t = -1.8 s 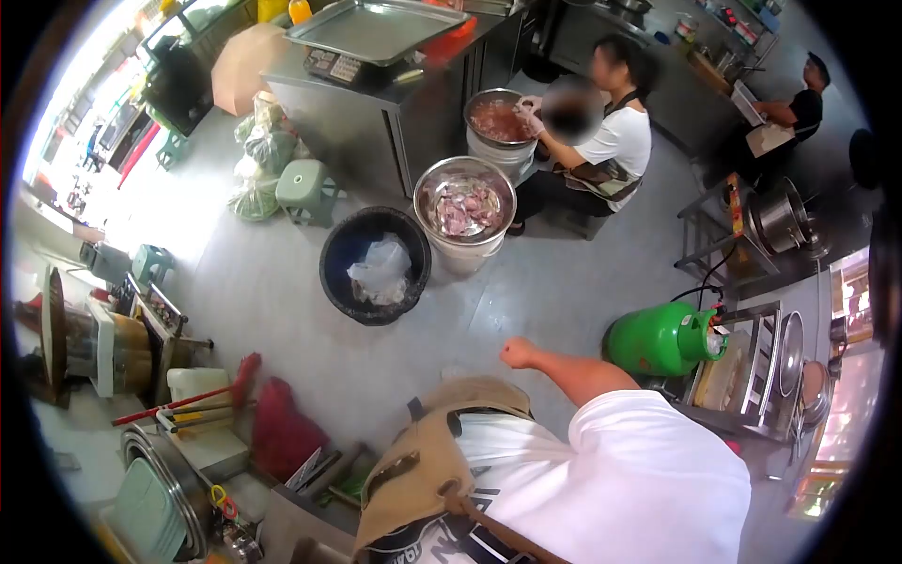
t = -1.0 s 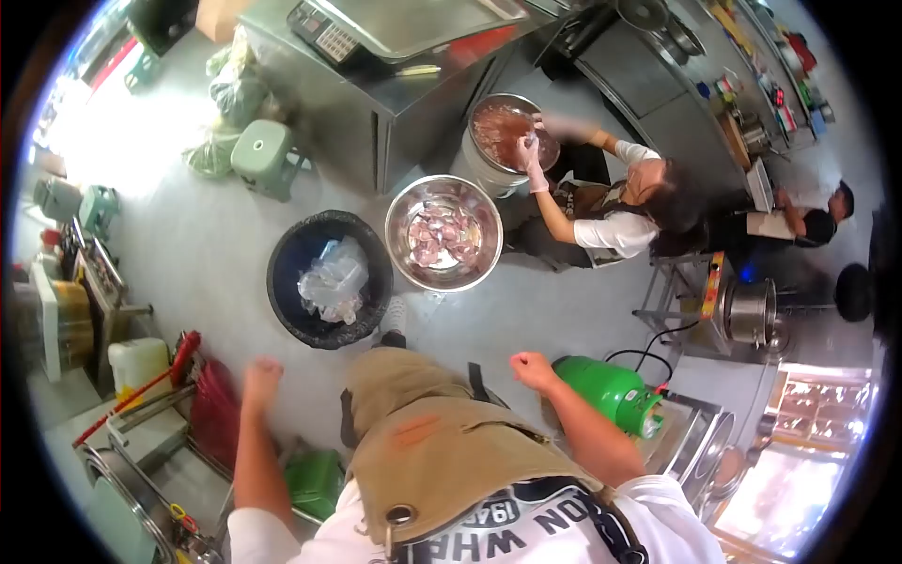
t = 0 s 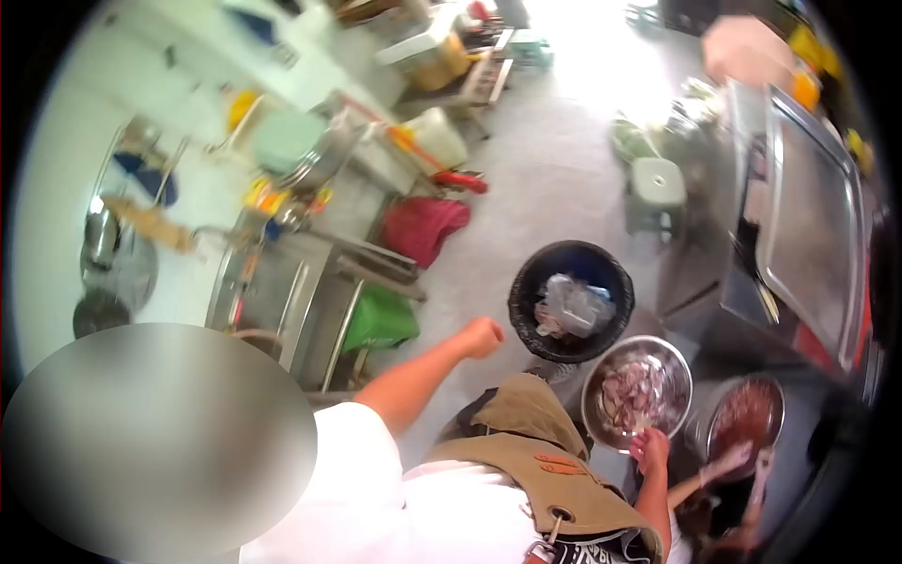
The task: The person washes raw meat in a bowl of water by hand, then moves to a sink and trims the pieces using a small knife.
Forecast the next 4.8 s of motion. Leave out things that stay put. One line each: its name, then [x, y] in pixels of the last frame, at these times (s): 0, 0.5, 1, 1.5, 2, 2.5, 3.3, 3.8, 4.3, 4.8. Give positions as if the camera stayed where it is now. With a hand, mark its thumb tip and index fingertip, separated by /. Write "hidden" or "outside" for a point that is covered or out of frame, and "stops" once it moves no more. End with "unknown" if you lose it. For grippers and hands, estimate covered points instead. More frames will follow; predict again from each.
handful of raw meat pieces: hidden hidden hidden hidden hidden [726, 424] [725, 427] [751, 416] [754, 419] [758, 420]
left hand: [494, 342]/[498, 343] [468, 356]/[463, 352] [585, 324]/[584, 325] [676, 401]/[673, 402] [743, 412]/[743, 406] [746, 407]/[737, 405] [740, 414]/[734, 424] [751, 412]/[750, 416] [756, 415]/[755, 418] [760, 417]/[759, 420]
right hand: [649, 428]/[645, 430] [652, 429]/[648, 430] [679, 425]/[674, 426] [694, 425]/[693, 424] [747, 430]/[748, 442] [746, 419]/[743, 421] [743, 418]/[742, 420] [754, 417]/[756, 417] [755, 420]/[758, 422] [757, 422]/[760, 424]

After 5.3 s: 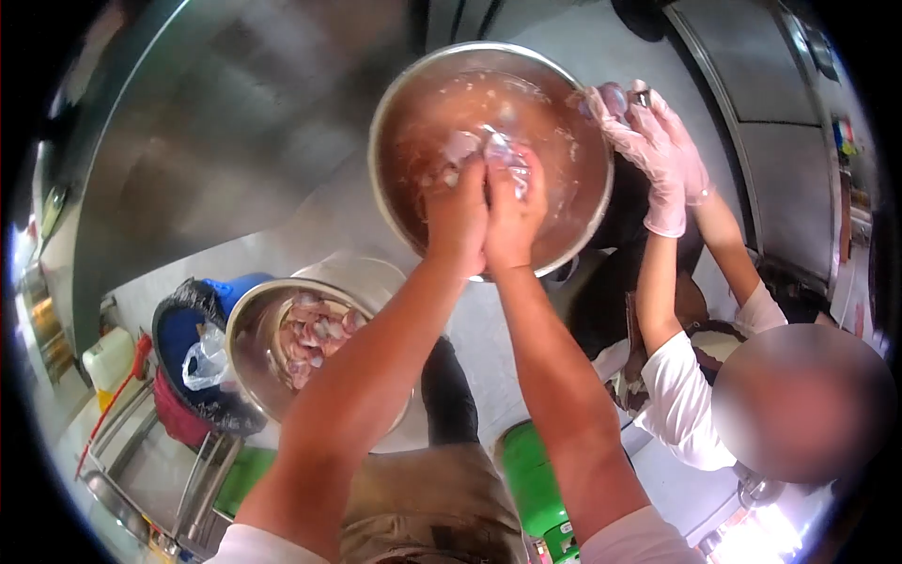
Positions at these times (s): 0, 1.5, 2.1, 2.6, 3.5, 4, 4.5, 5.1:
handful of raw meat pieces: [482, 158] outside [281, 560] stops
left hand: [480, 161]/[496, 163] outside outside outside outside outside outside [266, 561]/[267, 560]
right hand: [494, 165]/[509, 150] outside outside [256, 560]/[255, 557] outside outside outside outside

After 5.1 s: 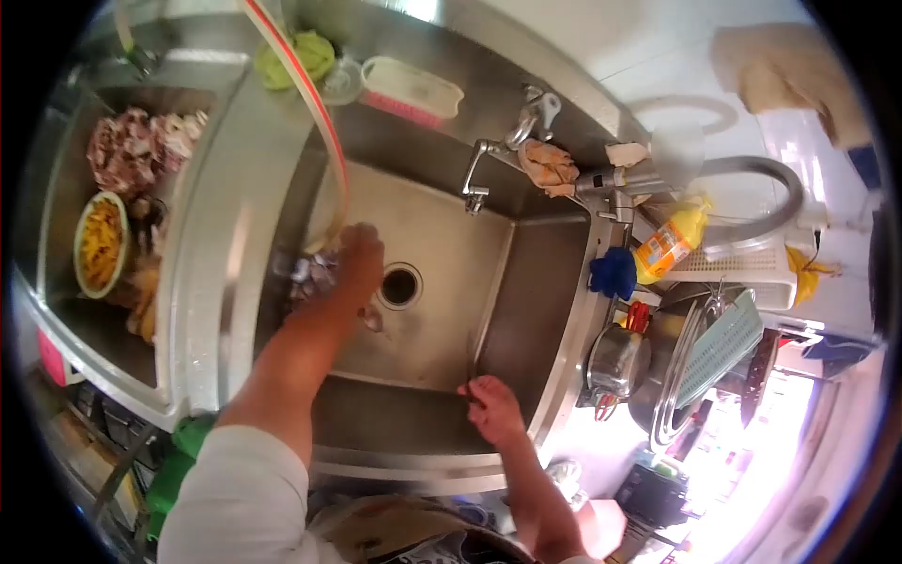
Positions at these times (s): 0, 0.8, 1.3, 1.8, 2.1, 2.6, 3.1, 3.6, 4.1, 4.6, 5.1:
small steel knife: [467, 391] [467, 375] [474, 466] [486, 464] [492, 449] [492, 458] [535, 459] [516, 502] [511, 481] [506, 481] [500, 480]
single pink raw meat piece: hidden [396, 329] [451, 456] [473, 473] [459, 456] [462, 454] [498, 498] [497, 513] [498, 508] [490, 505] [489, 501]
left hand: [374, 260]/[370, 253] [388, 327]/[397, 308] [455, 467]/[453, 431] [476, 480]/[481, 450] [461, 464]/[463, 433] [463, 462]/[467, 431] [506, 499]/[502, 467] [500, 512]/[495, 500] [500, 508]/[500, 487] [493, 506]/[490, 480] [494, 501]/[486, 475]
right hand: [475, 378]/[475, 378] [455, 397]/[449, 396] [486, 478]/[491, 474] [503, 477]/[504, 468] [503, 471]/[505, 460] [506, 471]/[509, 466] [534, 477]/[523, 470] [523, 509]/[529, 505] [520, 491]/[525, 493] [514, 492]/[520, 492] [512, 488]/[517, 486]

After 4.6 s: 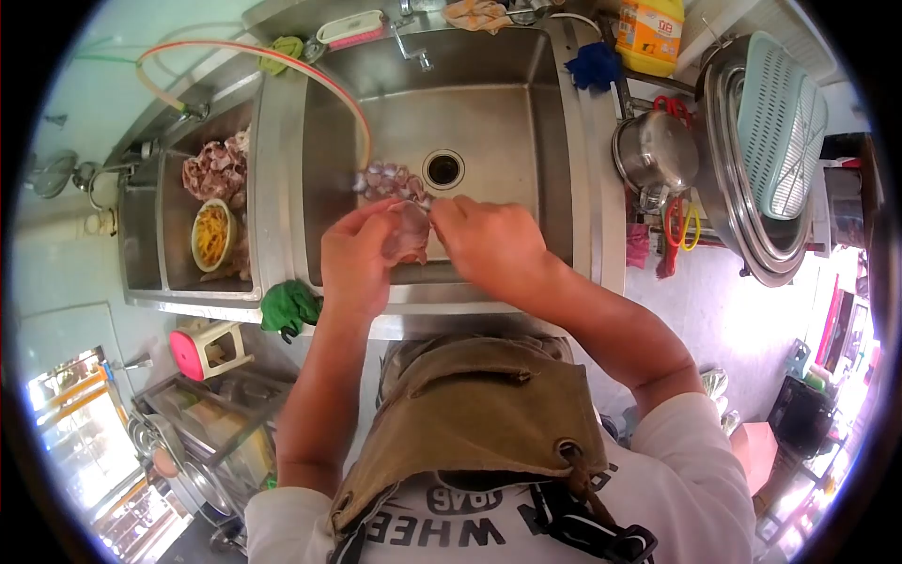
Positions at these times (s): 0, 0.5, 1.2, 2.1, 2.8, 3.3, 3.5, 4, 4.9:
small steel knife: [424, 206] [421, 208] [432, 200] [415, 208] [422, 202] [434, 188] [413, 213] [418, 208] [422, 198]
single pink raw meat piece: [407, 231] [407, 228] [396, 222] [395, 221] [402, 227] [382, 228] [384, 226] [385, 232] [384, 222]
left hand: [391, 215]/[401, 201] [387, 206]/[397, 197] [391, 235]/[396, 193] [391, 211]/[392, 183] [392, 212]/[399, 185] [352, 204]/[386, 184] [375, 205]/[390, 181] [385, 218]/[396, 197] [387, 213]/[395, 193]
right hand: [457, 235]/[456, 228] [457, 232]/[456, 225] [457, 233]/[469, 233] [447, 234]/[460, 233] [450, 230]/[459, 229] [457, 210]/[467, 211] [449, 236]/[452, 229] [454, 234]/[455, 220] [458, 228]/[457, 221]

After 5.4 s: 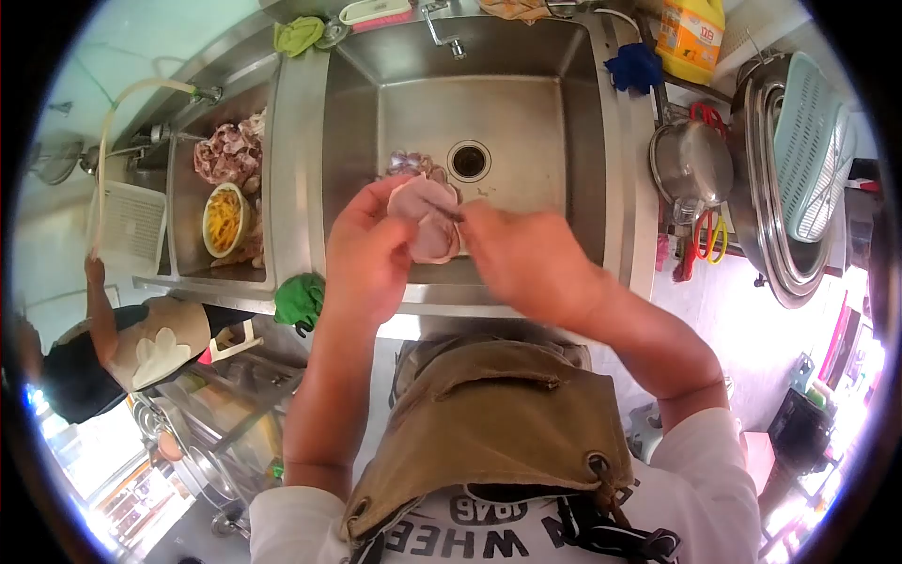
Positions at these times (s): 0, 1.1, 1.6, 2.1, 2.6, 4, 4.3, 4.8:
small steel knife: [447, 211] [438, 196] [474, 177] [465, 175] [464, 176] [437, 205] stops
single pink raw meat piece: [427, 220] [409, 200] [410, 191] [412, 216] stops
left hand: [411, 221]/[417, 176] [391, 200]/[397, 158] [396, 192]/[394, 155] [424, 223]/[413, 198] [410, 222]/[397, 207] [408, 202]/[395, 190] stops
right hand: [483, 237]/[484, 228] [462, 220]/[466, 215] [444, 188]/[450, 194] [444, 203]/[441, 207] [438, 208]/[439, 214] [452, 225]/[475, 234] [450, 226]/[474, 235] [447, 226]/[466, 234]

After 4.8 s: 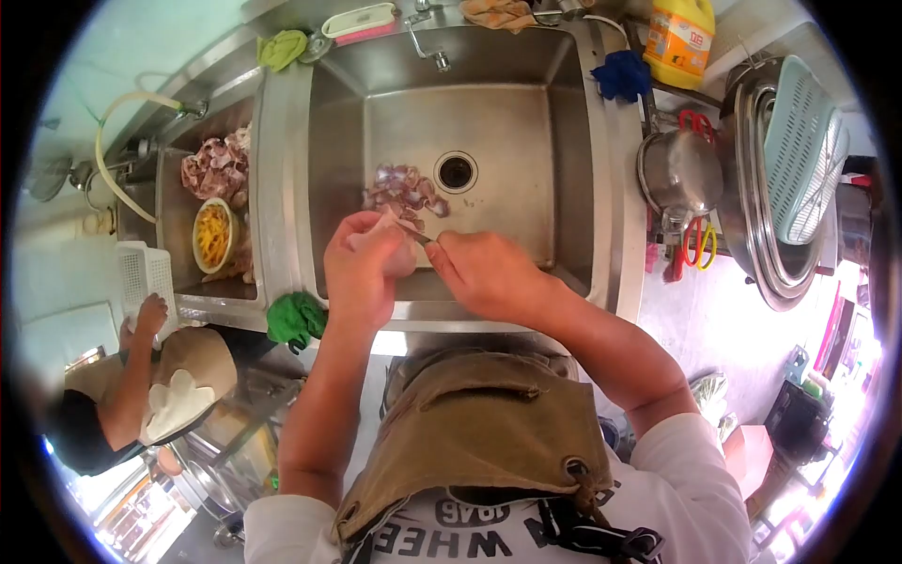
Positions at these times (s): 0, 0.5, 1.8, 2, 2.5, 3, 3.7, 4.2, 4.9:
small steel knife: [420, 238] [436, 218] [442, 250] [450, 223] [457, 218] [465, 174] [440, 258] [435, 219] [424, 210]
single pink raw meat piece: [393, 244] [398, 241] [420, 253] [421, 251] [425, 246] [432, 249] [420, 248] [407, 254] [395, 250]
left hand: [393, 230]/[384, 218] [395, 227]/[388, 213] [417, 252]/[425, 210] [422, 253]/[424, 206] [430, 260]/[402, 194] [434, 264]/[445, 258] [422, 259]/[437, 222] [410, 269]/[418, 207] [391, 270]/[399, 204]
right hand: [433, 254]/[452, 259] [438, 246]/[459, 251] [466, 257]/[476, 254] [475, 255]/[477, 248] [436, 218]/[438, 240] [435, 206]/[444, 209] [455, 273]/[454, 258] [458, 257]/[459, 246] [449, 246]/[454, 238]

